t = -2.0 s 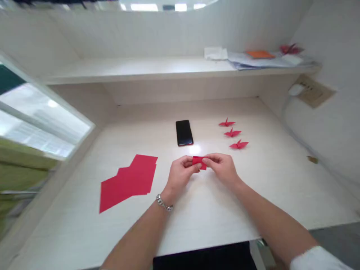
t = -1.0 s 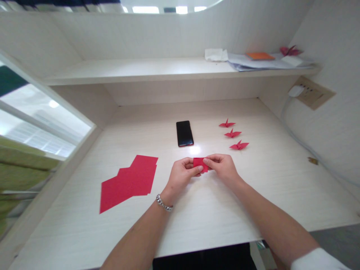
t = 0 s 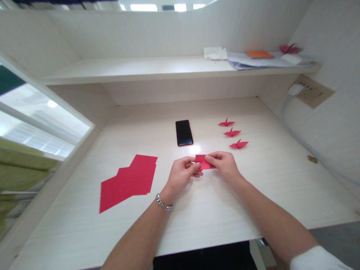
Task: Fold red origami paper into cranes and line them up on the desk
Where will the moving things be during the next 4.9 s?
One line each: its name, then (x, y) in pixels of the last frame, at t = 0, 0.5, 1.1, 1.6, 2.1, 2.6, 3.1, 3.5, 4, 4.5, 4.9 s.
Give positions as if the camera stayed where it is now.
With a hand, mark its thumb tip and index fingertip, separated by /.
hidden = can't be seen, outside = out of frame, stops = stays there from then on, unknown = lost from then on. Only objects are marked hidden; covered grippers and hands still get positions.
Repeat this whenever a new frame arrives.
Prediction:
folded red origami paper: (204, 161) (199, 158) (199, 157) (198, 157) (200, 162) (202, 166) (204, 163) (203, 166) (202, 163) (201, 168) (204, 162)
right hand: (205, 157)/(205, 158) (203, 157)/(202, 160) (200, 163)/(201, 168) (200, 163)/(203, 168) (200, 168)/(205, 171) (203, 161)/(205, 163) (204, 158)/(205, 160) (202, 162)/(204, 161) (203, 161)/(203, 159) (203, 169)/(203, 157) (207, 155)/(206, 151)

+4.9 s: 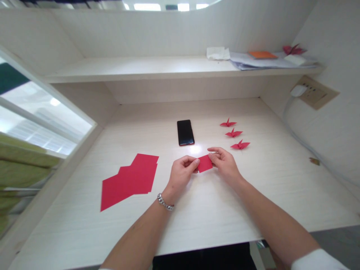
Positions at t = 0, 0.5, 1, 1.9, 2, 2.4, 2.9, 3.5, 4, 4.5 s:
folded red origami paper: (205, 163) (203, 167) (202, 170) stops
left hand: (201, 161)/(200, 163) (202, 164)/(201, 163) (200, 166)/(199, 163) (196, 166)/(198, 163) (196, 166)/(198, 163) (197, 168)/(201, 166) (198, 166)/(199, 164) (196, 165)/(199, 163) stops
right hand: (208, 155)/(207, 152) (204, 164)/(203, 163) (204, 167)/(201, 161) (204, 169)/(202, 163) (204, 169)/(202, 163) (204, 165)/(202, 165) (202, 168)/(201, 166) stops

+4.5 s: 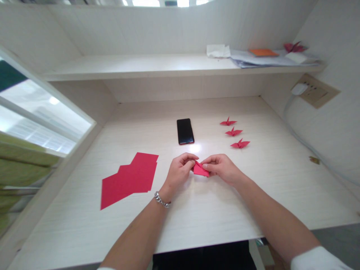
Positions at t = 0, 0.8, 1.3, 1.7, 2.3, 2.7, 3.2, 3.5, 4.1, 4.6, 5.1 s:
left hand: (194, 163)/(198, 160) (198, 162)/(196, 158) (199, 161)/(196, 157) (199, 161)/(197, 157) (200, 161)/(197, 157) (200, 162)/(197, 157) (200, 165)/(196, 157) (199, 163)/(196, 157) (200, 164)/(196, 157) (200, 163)/(195, 157) (197, 160)/(191, 154)

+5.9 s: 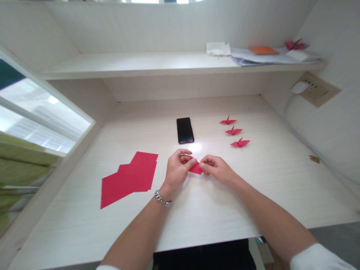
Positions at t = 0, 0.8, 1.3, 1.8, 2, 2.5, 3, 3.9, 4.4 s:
folded red origami paper: (196, 168) (198, 170) (194, 167) (197, 159) (200, 164) (200, 163) (200, 163) stops
left hand: (198, 160)/(191, 154) (200, 163)/(195, 157) (196, 158)/(191, 154) (204, 164)/(197, 154) (206, 170)/(201, 159) (203, 165)/(200, 161) (202, 163)/(201, 160) (203, 165)/(202, 167) (203, 165)/(201, 167)
right hand: (201, 166)/(202, 169) (201, 167)/(202, 170) (200, 169)/(201, 172) (202, 161)/(204, 165) (202, 161)/(203, 162) (203, 160)/(205, 161) (205, 161)/(205, 160) stops

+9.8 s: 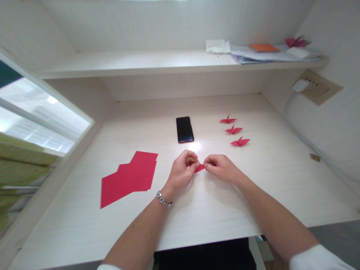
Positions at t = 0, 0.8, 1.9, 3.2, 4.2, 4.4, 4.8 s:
folded red origami paper: (200, 167) (200, 171) (201, 160) (198, 157) (199, 159) stops
left hand: (201, 165)/(197, 160) (201, 169)/(202, 170) (201, 163)/(202, 157) (202, 158)/(199, 160) (198, 156)/(197, 155) (199, 157)/(198, 156) (200, 158)/(199, 157)
right hand: (207, 166)/(204, 170) (206, 168)/(204, 170) (207, 154)/(208, 159) (201, 157)/(198, 153) (202, 156)/(202, 159) stops

